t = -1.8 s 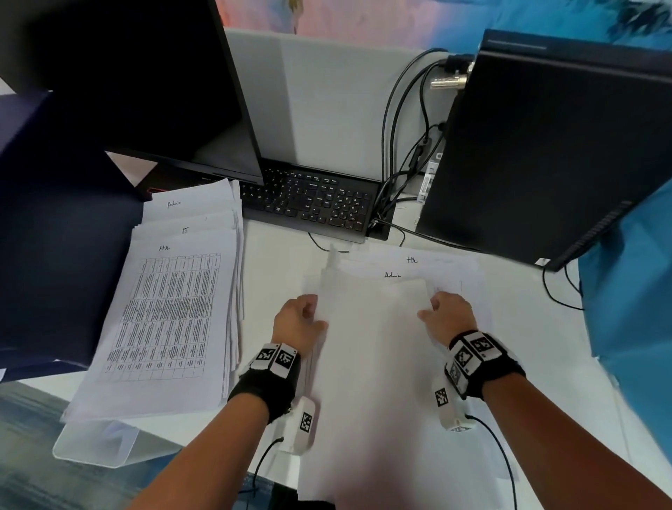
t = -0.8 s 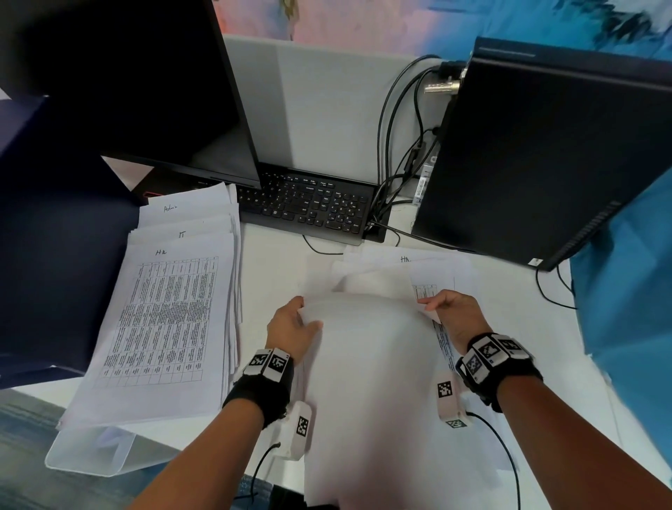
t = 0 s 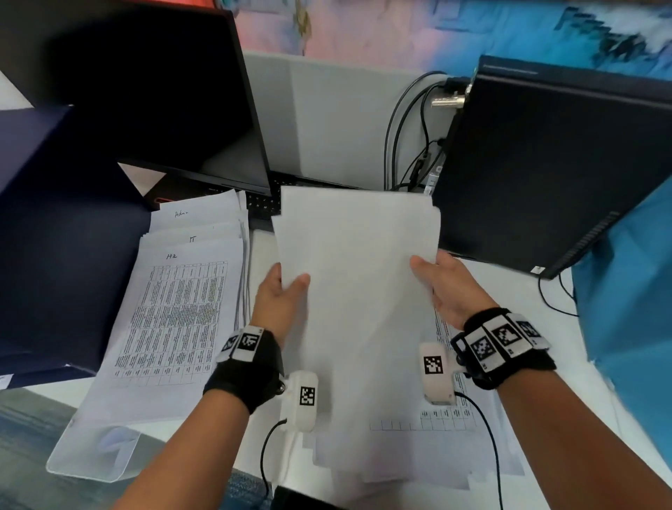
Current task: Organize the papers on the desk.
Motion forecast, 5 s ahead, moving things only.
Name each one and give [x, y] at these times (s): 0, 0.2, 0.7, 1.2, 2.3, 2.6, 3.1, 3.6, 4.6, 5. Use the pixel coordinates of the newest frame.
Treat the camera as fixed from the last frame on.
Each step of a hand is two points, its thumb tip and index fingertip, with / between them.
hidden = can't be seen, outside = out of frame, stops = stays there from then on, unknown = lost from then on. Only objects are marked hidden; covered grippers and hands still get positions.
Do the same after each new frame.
bunch of blank white sheets: [359, 305] [349, 238] [331, 237] [278, 260] [318, 297] [318, 296] [320, 295] [320, 294] [206, 291] hidden
thick staggered stack of printed papers: [174, 313] [174, 313] [174, 313] [174, 313] [176, 312] [177, 315] [177, 313] [170, 314] [144, 309] [167, 308]
left hand: [306, 274]/[305, 262] [282, 224]/[270, 219] [285, 246]/[263, 240] [222, 256]/[222, 258] [193, 315]/[191, 314] [214, 307]/[211, 302] [221, 308]/[214, 309] [203, 311]/[179, 329] [131, 303]/[114, 318] [208, 314]/[199, 318]
right hand: [410, 260]/[403, 252] [407, 237]/[404, 221] [389, 257]/[386, 229] [338, 276]/[331, 271] [362, 312]/[365, 304] [359, 313]/[361, 306] [358, 314]/[359, 309] [358, 314]/[360, 308] [236, 295]/[239, 288] [268, 288]/[258, 282]

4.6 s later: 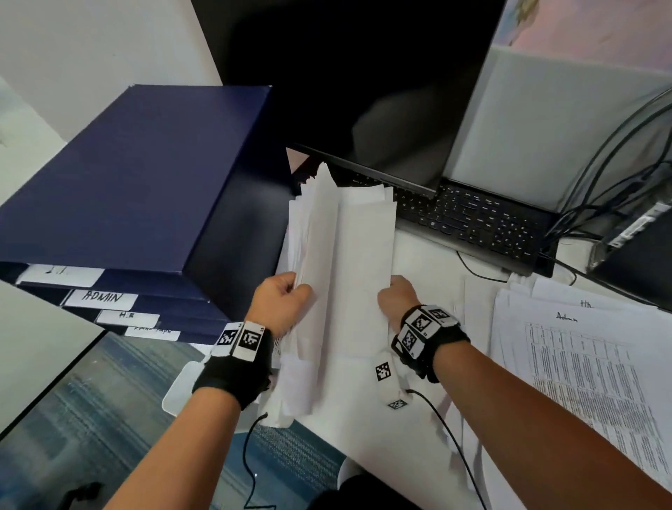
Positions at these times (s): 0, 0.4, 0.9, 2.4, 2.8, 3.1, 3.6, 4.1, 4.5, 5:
thick staggered stack of printed papers: [302, 294] [318, 297] [323, 303] stops
printed sheets headed Admin: [588, 394] [588, 394] [588, 394] [564, 425] [564, 428] [578, 437] [579, 428] [580, 423] [525, 379] [457, 334]
left hand: [306, 290]/[291, 302] [366, 314]/[357, 316] [454, 336]/[434, 310] [514, 372]/[484, 326] [495, 358]/[479, 335] [510, 371]/[503, 360] [487, 368]/[521, 379] [501, 361]/[519, 360] [455, 319]/[457, 318] [375, 300]/[369, 297]
right hand: [385, 297]/[382, 289] [423, 298]/[410, 288] [597, 366]/[590, 368] [642, 408]/[635, 396] [626, 392]/[639, 390] [637, 392]/[655, 390] [635, 392]/[646, 378] [635, 382]/[661, 396] [580, 357]/[567, 345] [514, 337]/[509, 329]

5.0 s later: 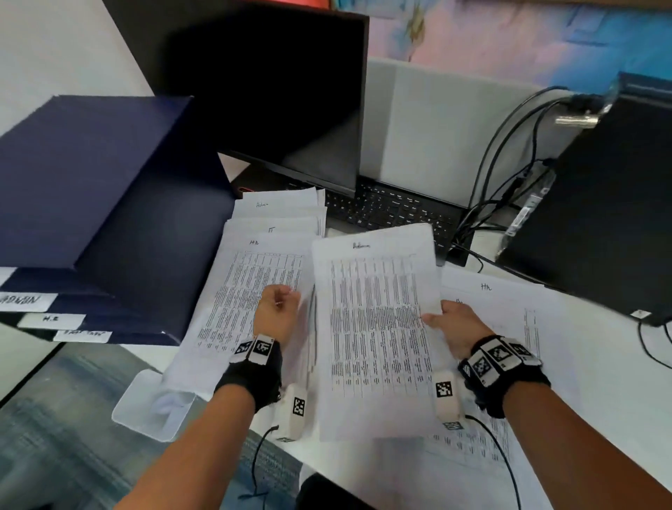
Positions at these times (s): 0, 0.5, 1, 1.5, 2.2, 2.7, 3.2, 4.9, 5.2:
thick staggered stack of printed papers: [252, 300] [252, 300] [248, 298] [234, 289] [233, 283] [250, 296] stops
printed sheets headed Admin: [376, 321] [386, 322] [387, 316] [338, 282] [276, 257] hidden hidden hidden hidden
left hand: [296, 292]/[290, 290] [328, 309]/[284, 285] [286, 298]/[297, 269] [234, 286]/[244, 268] [226, 282]/[238, 263] [293, 305]/[298, 272] [389, 328]/[384, 314] [449, 345]/[445, 337] [443, 358]/[466, 355]
right hand: [423, 320]/[422, 314] [446, 322]/[444, 322] [443, 322]/[439, 316] [384, 280]/[381, 278] [316, 281]/[314, 282] [353, 284]/[355, 276] [509, 354]/[524, 346] [577, 355]/[576, 357] [561, 348]/[580, 350]

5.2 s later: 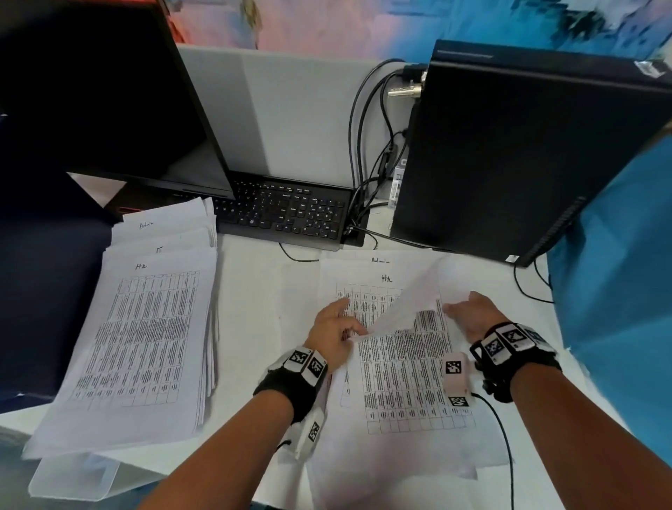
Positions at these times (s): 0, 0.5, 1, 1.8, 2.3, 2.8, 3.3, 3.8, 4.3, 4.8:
bunch of printed sheets headed HR: [407, 352] [395, 353] [405, 380] [402, 365] [378, 350] [320, 248] [295, 242] [271, 234] [217, 244] [158, 323]
left hand: [345, 341]/[365, 333] [353, 324]/[355, 308] [321, 315]/[325, 302] [357, 320]/[360, 305] [330, 300]/[328, 297] [260, 248]/[260, 257] [238, 233]/[231, 215] [231, 238]/[217, 222] [164, 252]/[139, 235] [104, 342]/[107, 313]
right hand: [448, 305]/[468, 302] [439, 297]/[442, 293] [438, 317]/[449, 310] [443, 307]/[445, 293] [423, 293]/[418, 292] [387, 236]/[385, 223] [357, 223]/[359, 203] [340, 249]/[341, 217] [285, 248]/[283, 232] [233, 320]/[226, 320]

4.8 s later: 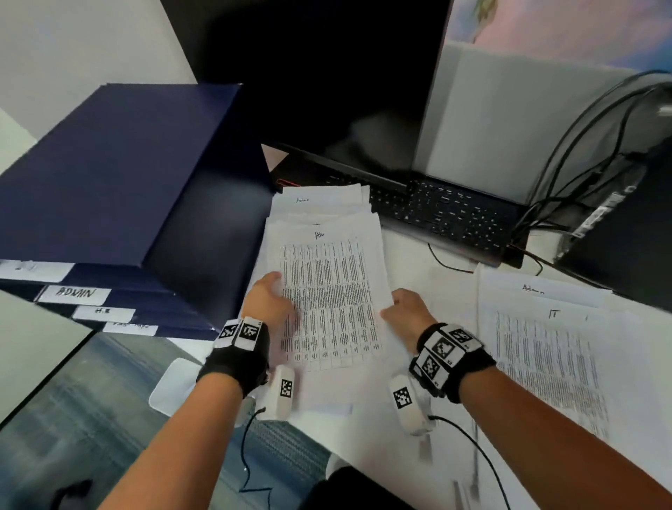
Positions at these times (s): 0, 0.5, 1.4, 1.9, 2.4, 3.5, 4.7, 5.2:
thick staggered stack of printed papers: [304, 294] [304, 294] [304, 294] [304, 294] [304, 294] [302, 296] [284, 292] [307, 293]
bunch of printed sheets headed HR: [328, 298] [305, 307] [306, 306] [306, 306] [306, 306] [300, 306] [281, 297] [304, 298]
printed sheet headed IT: [554, 379] [554, 379] [554, 379] [552, 395] [566, 409] [457, 318] [323, 279] [337, 286]
left hand: [279, 302]/[280, 276] [299, 327]/[284, 292] [473, 334]/[468, 324] [496, 364]/[488, 345] [500, 354]/[479, 309] [349, 304]/[325, 299] [281, 276]/[291, 272] [312, 282]/[310, 291]
right hand: [390, 313]/[381, 310] [357, 335]/[366, 330] [583, 365]/[584, 352] [598, 373]/[596, 354] [606, 377]/[599, 372] [520, 337]/[508, 332] [364, 292]/[356, 289] [372, 294]/[370, 285]

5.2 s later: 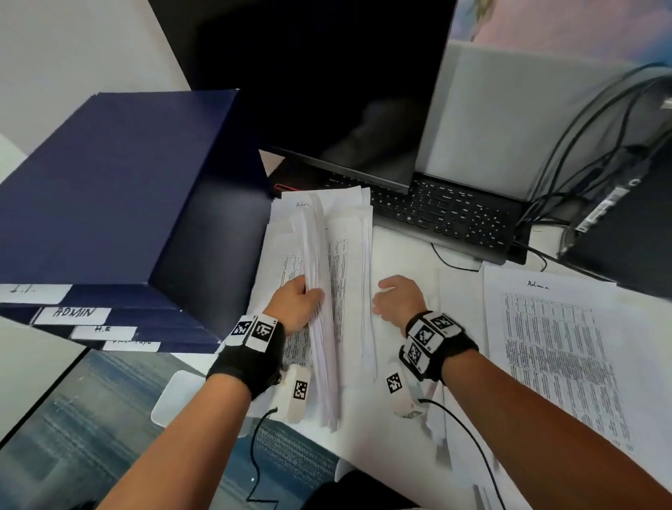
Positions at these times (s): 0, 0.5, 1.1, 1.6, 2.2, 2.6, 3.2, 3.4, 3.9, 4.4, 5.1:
printed sheets headed Admin: [560, 360] [560, 360] [553, 366] [562, 385] [563, 396] [570, 390] [540, 350] [527, 324] [525, 238] [474, 233] [442, 295]
left hand: [319, 289]/[317, 299] [398, 317]/[365, 306] [509, 369]/[492, 347] [496, 367]/[476, 338] [496, 378]/[523, 384] [520, 372]/[510, 340] [481, 336]/[475, 341] [464, 312]/[466, 306] [447, 251]/[438, 237] [414, 231]/[407, 219] [390, 299]/[338, 280]
right hand: [379, 298]/[376, 288] [528, 327]/[521, 335] [613, 380]/[629, 361] [614, 378]/[605, 376] [613, 374]/[620, 364] [624, 373]/[615, 372] [596, 331]/[603, 325] [581, 313]/[572, 300] [585, 256]/[604, 224] [533, 266]/[530, 247] [493, 326]/[490, 325]

